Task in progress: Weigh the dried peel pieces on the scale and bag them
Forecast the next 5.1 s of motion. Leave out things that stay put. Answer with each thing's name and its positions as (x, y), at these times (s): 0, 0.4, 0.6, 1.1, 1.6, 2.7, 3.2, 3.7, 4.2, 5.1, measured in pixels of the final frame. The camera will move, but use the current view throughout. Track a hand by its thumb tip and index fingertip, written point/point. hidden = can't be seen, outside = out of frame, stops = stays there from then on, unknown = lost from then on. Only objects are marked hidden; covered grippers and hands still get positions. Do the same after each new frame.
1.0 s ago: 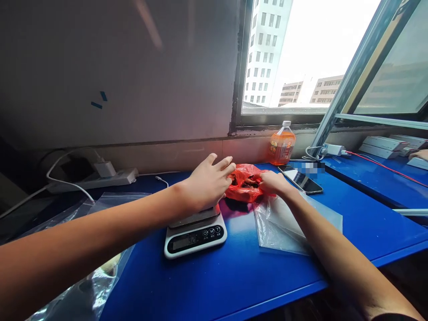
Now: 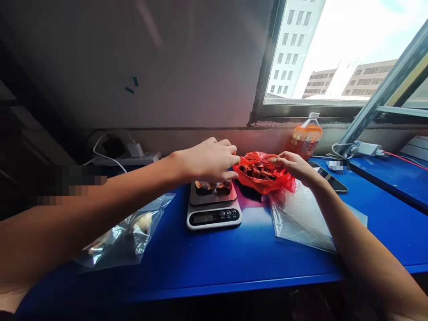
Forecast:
red plastic bag of peel: (263, 174) (265, 180) (265, 178) (259, 174) (264, 171) (274, 172) (278, 174) stops
dark dried peel piece: hidden hidden hidden hidden hidden hidden hidden (231, 177) (224, 191) (224, 191)
left hand: (236, 179)/(231, 171) (261, 177)/(269, 152) (247, 162)/(254, 155) (237, 162)/(242, 167) (236, 165)/(247, 169) (239, 170)/(246, 176) (218, 176)/(226, 176) (180, 181)/(185, 179) (170, 188)/(177, 184) (175, 192)/(179, 188)
right hand: (273, 163)/(274, 168) (266, 171)/(264, 171) (259, 167)/(253, 162) (256, 179)/(256, 180) (254, 177)/(253, 179) (251, 177)/(250, 178) (258, 181)/(253, 184) (241, 168)/(237, 168) (253, 163)/(241, 153) (302, 196)/(302, 194)

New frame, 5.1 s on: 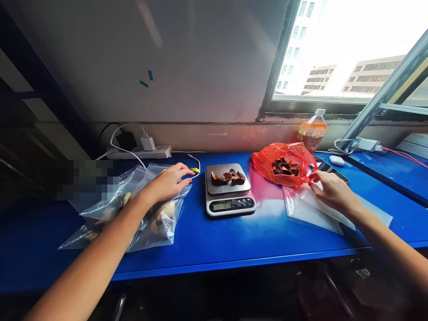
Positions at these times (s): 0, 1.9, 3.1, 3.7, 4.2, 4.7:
clear zip bag: (322, 207) hidden outside outside outside (213, 282)
left hand: (194, 179)/(196, 176) (222, 238)/(248, 233) (228, 272)/(233, 282) (230, 295)/(229, 308) unknown

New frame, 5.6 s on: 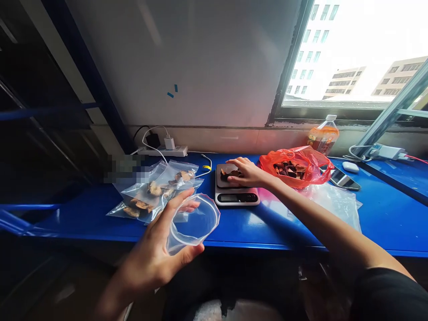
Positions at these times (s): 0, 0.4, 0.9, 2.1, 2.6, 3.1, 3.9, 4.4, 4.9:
clear zip bag: (190, 226) (184, 221) (202, 205) (208, 177) (246, 177) (236, 169) (236, 156) (235, 160) (229, 173)
bunch of dried peel pieces: (233, 175) (232, 173) (238, 165) (214, 182) (259, 190) (240, 179) (234, 170) (230, 173) (227, 189)
left hand: (199, 241)/(190, 192) (198, 220)/(191, 178) (227, 188)/(219, 170) (228, 165)/(207, 141) (231, 148)/(225, 142) (222, 155)/(220, 152) (225, 158)/(224, 162) (216, 154)/(217, 160) (220, 158)/(219, 161)
right hand: (230, 180)/(228, 165) (229, 174)/(233, 175) (233, 168)/(236, 169) (221, 130)/(224, 148) (257, 155)/(258, 157) (261, 149)/(262, 146) (240, 164)/(247, 166) (248, 158)/(248, 163) (244, 162)/(244, 167)

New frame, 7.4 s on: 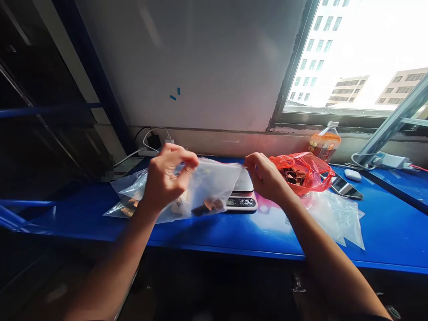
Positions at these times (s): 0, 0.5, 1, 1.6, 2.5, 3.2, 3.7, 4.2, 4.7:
clear zip bag: (211, 187) (151, 152) (157, 180) stops
bunch of dried peel pieces: (209, 206) (145, 173) (157, 184) stops
dried peel piece: hidden hidden hidden (319, 144) (233, 176) stops
dried peel piece: hidden hidden hidden hidden hidden (252, 183) (256, 183) (263, 186) (262, 179)
left hand: (186, 162)/(189, 163) (149, 122)/(142, 122) (216, 161)/(212, 142) (207, 170)/(203, 164) (209, 180)/(207, 176) (209, 181)/(208, 176) (209, 181)/(208, 177) stops
right hand: (254, 168)/(250, 166) (313, 164)/(318, 158) unknown

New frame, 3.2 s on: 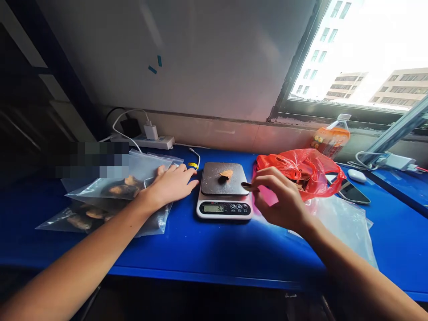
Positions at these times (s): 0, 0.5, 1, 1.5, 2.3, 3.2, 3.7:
dried peel piece: (247, 186) (252, 186) (259, 189) (260, 181) (224, 185) stops
left hand: (195, 180)/(194, 174) (195, 180)/(194, 174) (196, 181)/(195, 175) (196, 184)/(196, 176) (193, 186)/(196, 177) (194, 188)/(196, 178) (194, 189)/(197, 179)
right hand: (262, 187)/(258, 185) (332, 154)/(331, 152) (266, 193)/(261, 191) (261, 185)/(260, 184) (273, 176)/(265, 176) (294, 173)/(296, 175) (296, 162)/(295, 156)

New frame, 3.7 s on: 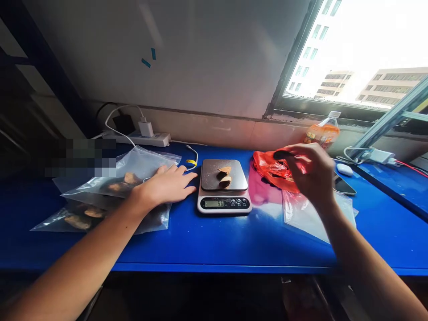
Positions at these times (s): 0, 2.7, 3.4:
dried peel piece: (282, 155) (236, 174) (236, 174)

